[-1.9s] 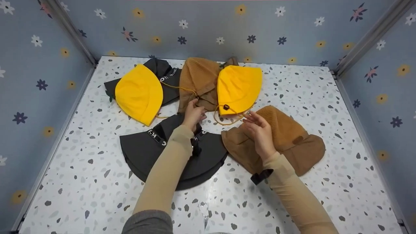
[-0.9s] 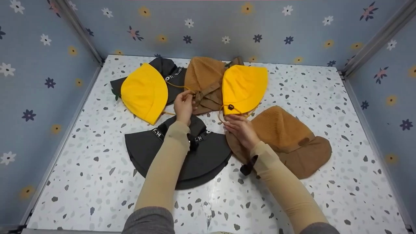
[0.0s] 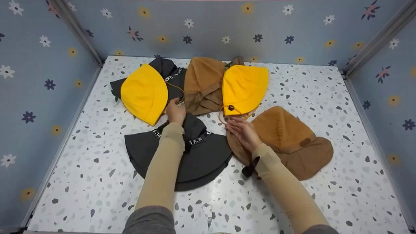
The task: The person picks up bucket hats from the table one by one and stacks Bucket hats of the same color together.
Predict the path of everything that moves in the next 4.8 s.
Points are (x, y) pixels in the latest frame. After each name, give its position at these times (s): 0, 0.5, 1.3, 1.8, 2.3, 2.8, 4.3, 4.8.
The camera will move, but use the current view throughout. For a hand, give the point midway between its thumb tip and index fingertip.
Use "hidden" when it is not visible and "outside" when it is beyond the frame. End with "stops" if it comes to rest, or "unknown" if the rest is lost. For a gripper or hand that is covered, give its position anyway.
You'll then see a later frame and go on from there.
brown bucket hat with bow: (204, 84) (205, 85) (209, 81) (208, 83) (209, 86) (211, 92) (205, 100) (213, 102)
left hand: (177, 98) (184, 100) (187, 89) (188, 92) (193, 96) (191, 102) (187, 103) (192, 105)
right hand: (228, 117) (228, 117) (228, 112) (222, 106) (220, 99) (221, 95) (221, 99) (233, 93)

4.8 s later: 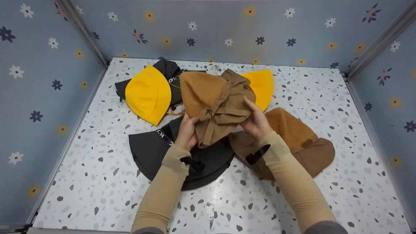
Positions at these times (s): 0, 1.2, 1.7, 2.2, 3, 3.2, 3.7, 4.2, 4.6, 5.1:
brown bucket hat with bow: (216, 103) (233, 99) (237, 97) (234, 98) (232, 101) (235, 100) (242, 100) (244, 102) (250, 103) (257, 108)
left hand: (195, 106) (196, 100) (189, 100) (215, 105) (206, 107) (206, 106) (213, 107) (219, 112) (223, 114) (225, 115)
right hand: (235, 94) (247, 102) (253, 103) (248, 108) (259, 109) (260, 111) (261, 117) (261, 120) (268, 120) (295, 119)

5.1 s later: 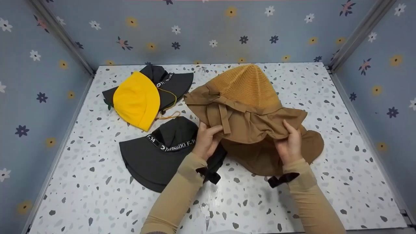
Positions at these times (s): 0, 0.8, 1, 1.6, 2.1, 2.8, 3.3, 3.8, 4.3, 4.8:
brown bucket hat with bow: (244, 106) (276, 126) (279, 132) (278, 137) (279, 137) (273, 135) (270, 135) stops
left hand: (214, 115) (220, 116) (224, 120) (228, 128) (229, 129) (244, 130) (249, 134) stops
right hand: (282, 113) (314, 130) (317, 133) (313, 139) (319, 140) (291, 127) (275, 125) stops

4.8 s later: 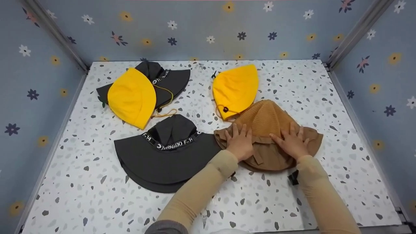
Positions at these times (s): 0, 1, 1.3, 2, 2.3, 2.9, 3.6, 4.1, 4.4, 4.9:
yellow bucket hat: (235, 90) (235, 90) (236, 88) (236, 87) (234, 89) (227, 88) (219, 90) (223, 93) (227, 91) (233, 86)
left hand: (247, 133) (212, 97) (211, 97) (224, 103) (220, 102) (207, 94) (201, 93) (204, 90) stops
right hand: (271, 125) (271, 126) (272, 126) (271, 126) (272, 126) (273, 122) (253, 93) (237, 86) (240, 86) (242, 88)

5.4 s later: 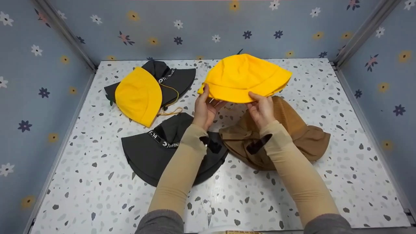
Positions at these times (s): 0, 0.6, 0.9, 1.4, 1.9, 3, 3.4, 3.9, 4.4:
yellow bucket hat: (245, 79) (242, 80) (238, 80) (229, 81) (224, 84) (222, 95) (221, 97) stops
left hand: (206, 81) (210, 84) (207, 85) (198, 84) (192, 87) (184, 98) (182, 97) (181, 97) (176, 95)
right hand: (249, 86) (245, 91) (243, 90) (242, 89) (246, 90) (241, 96) stops

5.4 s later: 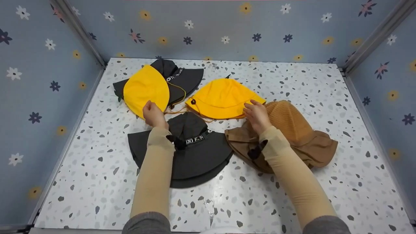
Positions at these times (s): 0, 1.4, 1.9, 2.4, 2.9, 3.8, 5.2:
yellow bucket hat: (147, 92) (151, 91) (150, 90) (154, 83) (178, 77) (219, 95) (227, 93)
left hand: (147, 99) (150, 102) (146, 100) (149, 96) (166, 93) (193, 101) (192, 95)
right hand: (244, 100) (244, 101) (244, 101) (243, 101) (237, 98) (233, 94) (237, 96)

